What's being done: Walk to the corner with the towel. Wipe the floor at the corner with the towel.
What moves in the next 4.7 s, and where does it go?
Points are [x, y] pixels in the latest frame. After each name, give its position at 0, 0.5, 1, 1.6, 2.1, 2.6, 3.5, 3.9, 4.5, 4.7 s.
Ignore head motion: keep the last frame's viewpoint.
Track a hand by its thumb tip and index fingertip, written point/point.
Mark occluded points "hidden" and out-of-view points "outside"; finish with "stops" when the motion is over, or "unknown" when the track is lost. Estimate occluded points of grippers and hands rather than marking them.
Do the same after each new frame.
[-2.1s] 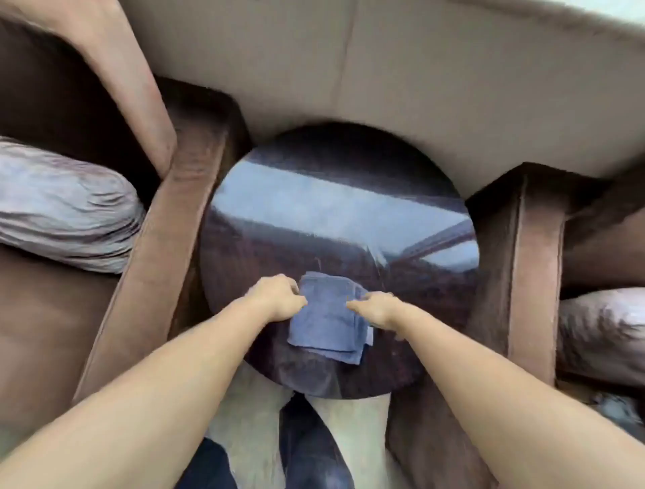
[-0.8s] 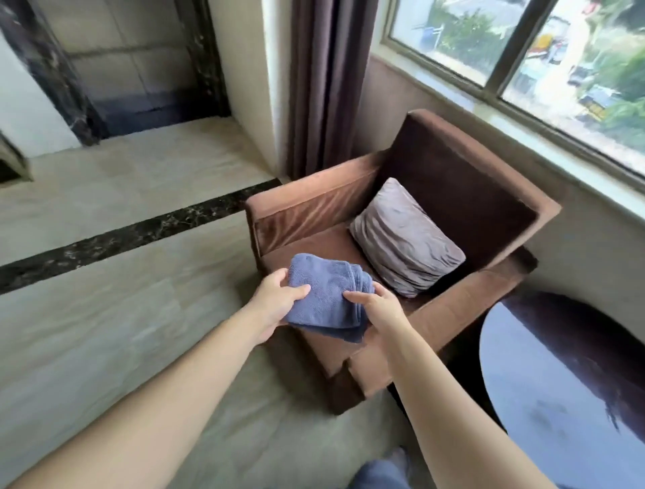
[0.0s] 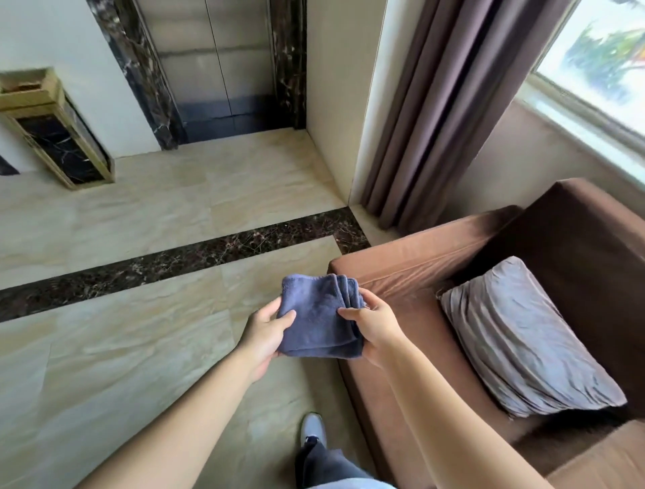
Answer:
folded blue towel: [321, 316] [302, 201] [319, 134] [328, 177] [330, 190] [323, 184] [311, 163] [306, 142] [304, 138] [302, 137]
left hand: [296, 313]/[299, 295] [286, 199]/[290, 188] [307, 132]/[310, 127] [321, 178]/[323, 175] [315, 187]/[314, 190] [298, 171]/[290, 166] [297, 170]/[290, 167] [298, 167]/[292, 166] [285, 141]/[276, 139] [284, 140]/[275, 138]
right hand: [337, 318]/[337, 293] [316, 201]/[317, 188] [330, 134]/[331, 126] [337, 173]/[336, 172] [325, 195]/[326, 191] [314, 188]/[317, 185] [303, 167]/[307, 162] [298, 147]/[301, 142] [298, 141]/[298, 137] [295, 141]/[295, 137]

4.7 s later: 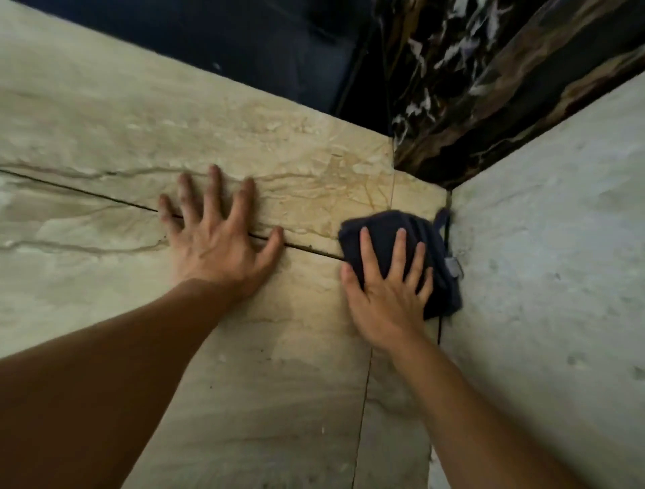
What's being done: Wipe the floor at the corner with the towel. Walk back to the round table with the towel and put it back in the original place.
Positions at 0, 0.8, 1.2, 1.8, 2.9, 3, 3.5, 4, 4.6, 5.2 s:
folded blue towel: [401, 262] [338, 146] [326, 33] [309, 21] [282, 416] [264, 457] outside hidden hidden hidden
left hand: [283, 229]/[247, 173] [275, 229]/[239, 183] [273, 224]/[240, 180] [276, 222]/[241, 177] [235, 321]/[235, 304] [231, 451]/[213, 397] outside unknown
right hand: [344, 263]/[365, 225] [293, 155]/[299, 120] [287, 38]/[294, 13] [279, 30]/[284, 8] [276, 451]/[279, 403] outside/[259, 449] outside unknown

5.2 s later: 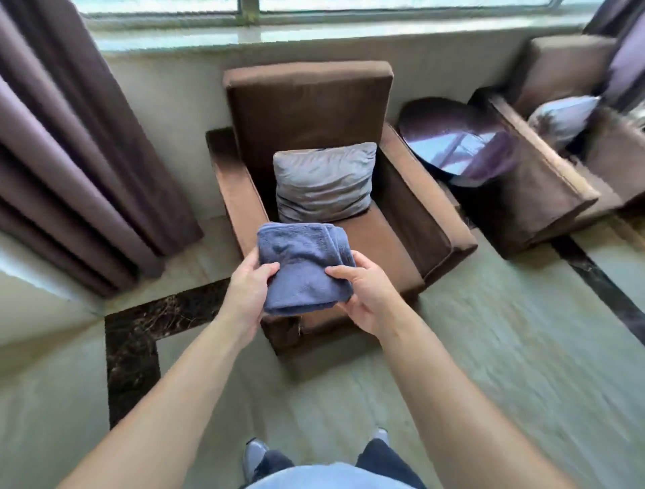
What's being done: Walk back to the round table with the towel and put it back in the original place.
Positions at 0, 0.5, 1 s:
folded blue towel: [304, 267] [585, 299] [595, 195]
left hand: [278, 268]/[283, 242] [560, 293]/[567, 266] [576, 192]/[579, 175]
right hand: [323, 275]/[325, 258] [597, 314]/[608, 301] [607, 207]/[613, 198]

